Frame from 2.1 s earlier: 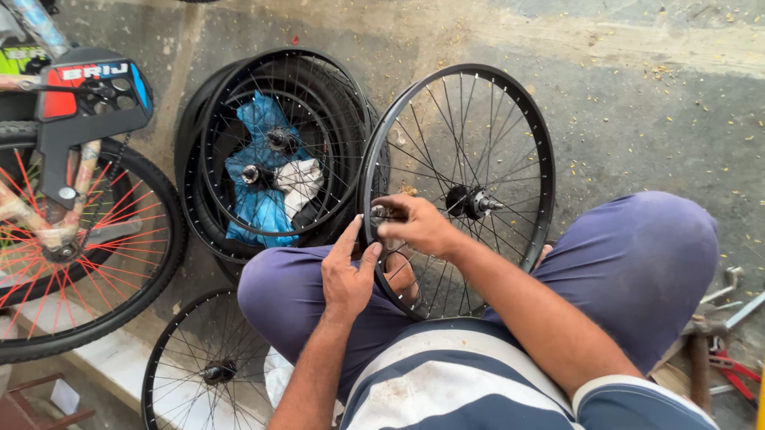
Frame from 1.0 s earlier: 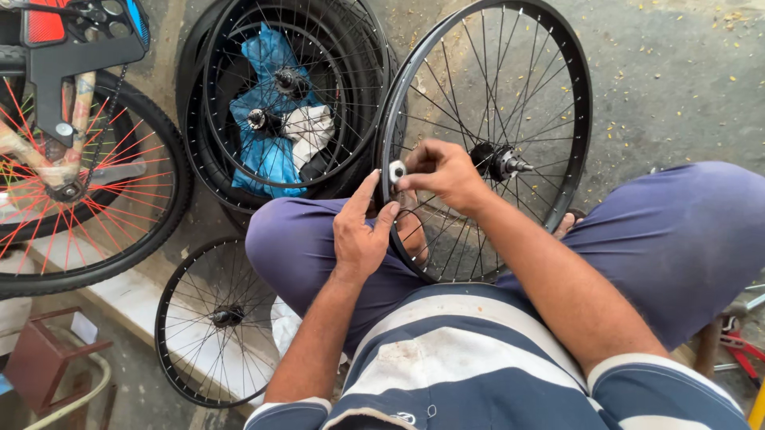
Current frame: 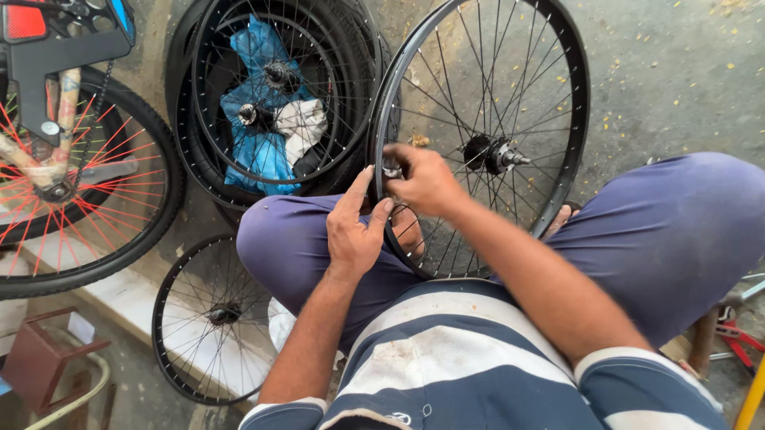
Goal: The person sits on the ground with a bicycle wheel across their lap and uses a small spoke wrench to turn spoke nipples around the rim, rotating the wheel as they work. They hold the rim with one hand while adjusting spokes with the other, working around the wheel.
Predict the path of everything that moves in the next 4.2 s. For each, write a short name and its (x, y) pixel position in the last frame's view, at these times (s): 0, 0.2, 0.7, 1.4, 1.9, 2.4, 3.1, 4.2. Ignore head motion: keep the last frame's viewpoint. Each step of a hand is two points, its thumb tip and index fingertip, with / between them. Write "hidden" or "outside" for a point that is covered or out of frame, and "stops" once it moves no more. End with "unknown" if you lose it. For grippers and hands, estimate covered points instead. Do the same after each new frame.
right hand: (395, 180)/(393, 153) (387, 178)/(386, 162) (383, 175)/(386, 162) (390, 170)/(378, 157) (391, 172)/(385, 158) (387, 168)/(379, 152) (385, 170)/(388, 153) (377, 182)/(371, 152)

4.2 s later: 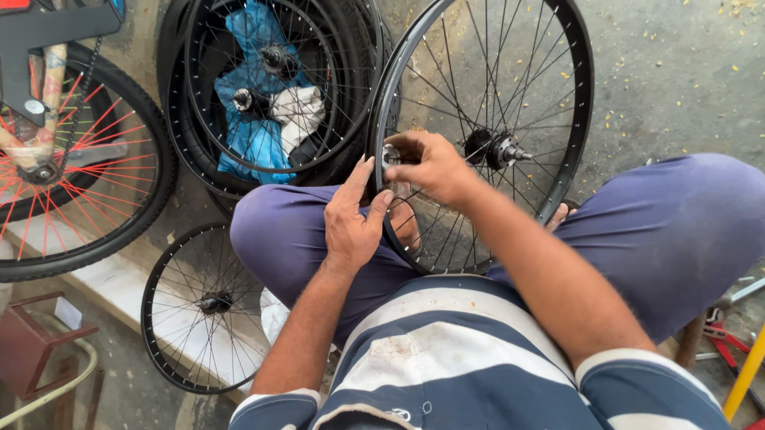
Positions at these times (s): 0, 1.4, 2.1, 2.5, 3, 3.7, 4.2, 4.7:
black spoked bicycle wheel without tire: (488, 145) (495, 138) (596, 124) (608, 134) (590, 115) (569, 102) (575, 101) (508, 70)
small round silver spoke wrench: (391, 155) (405, 144) outside outside (594, 134) (675, 107) (747, 83) outside
left hand: (388, 193)/(370, 159) (403, 192)/(383, 151) (574, 193)/(578, 131) (592, 210)/(586, 147) (571, 188)/(547, 118) (544, 187)/(512, 121) (549, 95)/(542, 24) (462, 126)/(413, 74)
right hand: (381, 176)/(376, 146) (412, 140)/(409, 139) outside outside (592, 156)/(604, 137) (537, 158)/(546, 136) (688, 106)/(741, 103) outside

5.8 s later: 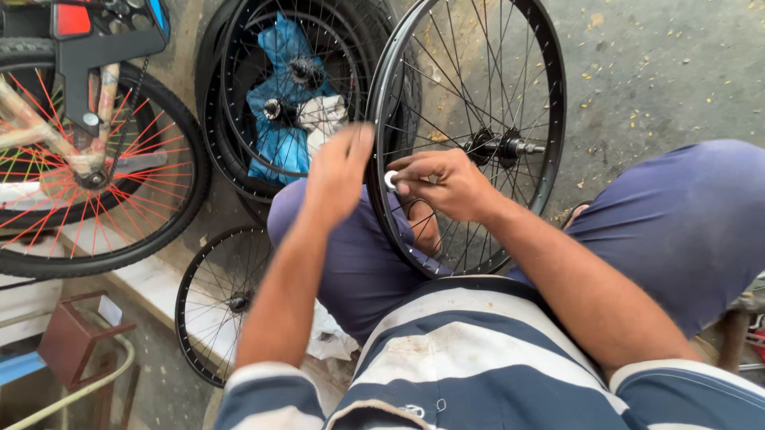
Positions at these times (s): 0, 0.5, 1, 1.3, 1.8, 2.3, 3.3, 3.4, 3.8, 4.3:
small round silver spoke wrench: (392, 180) (386, 180) (392, 184) (388, 178) (393, 188) (390, 183) (392, 186) (389, 181) (392, 184) (409, 203)
left hand: (367, 130)/(370, 128) (388, 93)/(372, 86) (388, 83)/(371, 81) (388, 80)/(370, 75) (388, 87)/(373, 92) (390, 86)/(373, 93) (391, 86)/(373, 88) (390, 87)/(374, 91) (392, 87)/(374, 80) (395, 107)/(374, 96)
right hand: (400, 189)/(395, 180) (391, 197)/(395, 183) (397, 186)/(398, 164) (393, 181)/(395, 164) (395, 201)/(394, 180) (387, 208)/(397, 187) (386, 211)/(377, 182) (391, 200)/(379, 168) (397, 186)/(394, 176) (422, 219)/(417, 205)

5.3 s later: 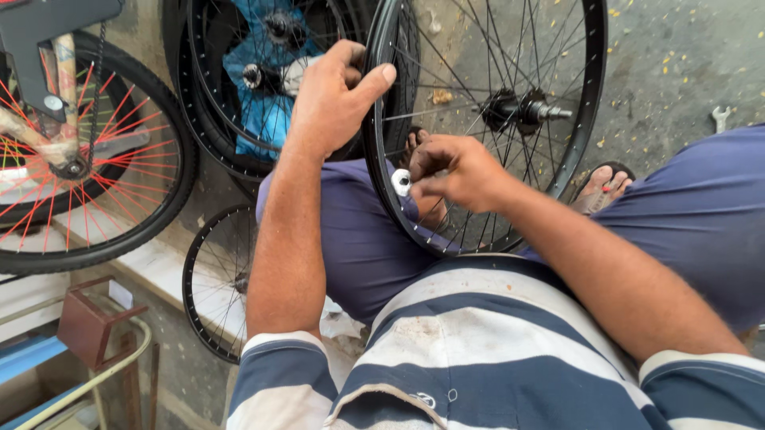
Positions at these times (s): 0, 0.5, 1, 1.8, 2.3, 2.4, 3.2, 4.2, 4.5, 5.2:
small round silver spoke wrench: (402, 182) (402, 179) (398, 177) (400, 178) (402, 181) (398, 177) (399, 183) (406, 186) (402, 155) (395, 166)
left hand: (389, 70)/(369, 61) (384, 56)/(365, 53) (384, 58)/(364, 56) (385, 57)/(366, 55) (385, 56)/(367, 55) (385, 58)/(366, 55) (385, 58)/(367, 54) (393, 52)/(379, 53) (386, 63)/(371, 53) (389, 53)/(372, 63)
right hand: (413, 194)/(411, 180) (411, 187)/(411, 161) (399, 202)/(386, 170) (397, 199)/(402, 177) (411, 186)/(399, 157) (404, 200)/(395, 165) (409, 186)/(404, 170) (418, 198)/(412, 189) (409, 173)/(407, 156) (397, 185)/(394, 170)

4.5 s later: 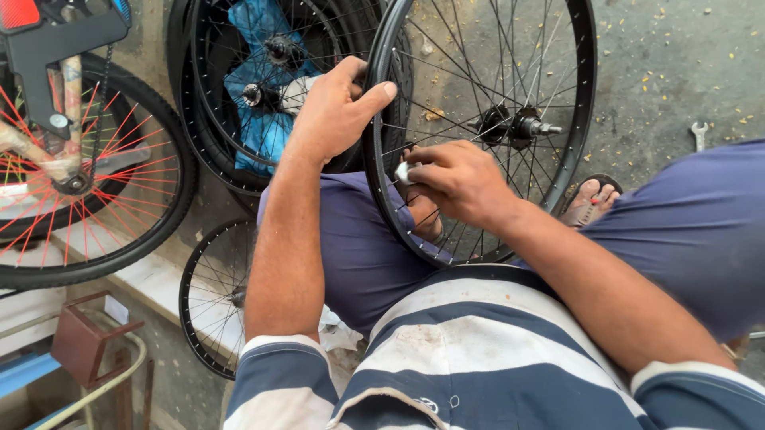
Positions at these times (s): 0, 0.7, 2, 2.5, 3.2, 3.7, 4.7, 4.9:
small round silver spoke wrench: (405, 173) (399, 183) (403, 187) (408, 188) (404, 185) (407, 186) (406, 188) (411, 191)
right hand: (412, 190)/(411, 174) (401, 201)/(397, 187) (402, 208)/(396, 193) (409, 196)/(408, 171) (415, 208)/(412, 186) (409, 207)/(395, 182) (413, 202)/(411, 191) (412, 194)/(409, 169)

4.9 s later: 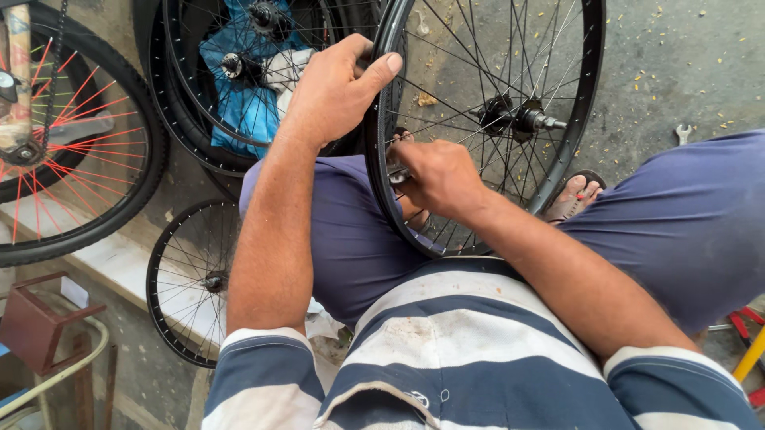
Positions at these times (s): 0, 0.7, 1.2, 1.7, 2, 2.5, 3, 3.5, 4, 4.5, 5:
left hand: (396, 59)/(376, 62) (397, 57)/(379, 60) (383, 97)/(366, 47) (390, 68)/(367, 55) (392, 68)/(369, 57) (394, 72)/(373, 64) stops
right hand: (399, 179)/(397, 153) (394, 178)/(397, 159) (420, 211)/(422, 198) (399, 183)/(396, 176) (409, 193)/(397, 160) (402, 201)/(392, 177) (403, 200)/(407, 188) (412, 192)/(403, 162) (402, 198)/(396, 185) (408, 198)/(412, 183) (410, 194)/(413, 169)

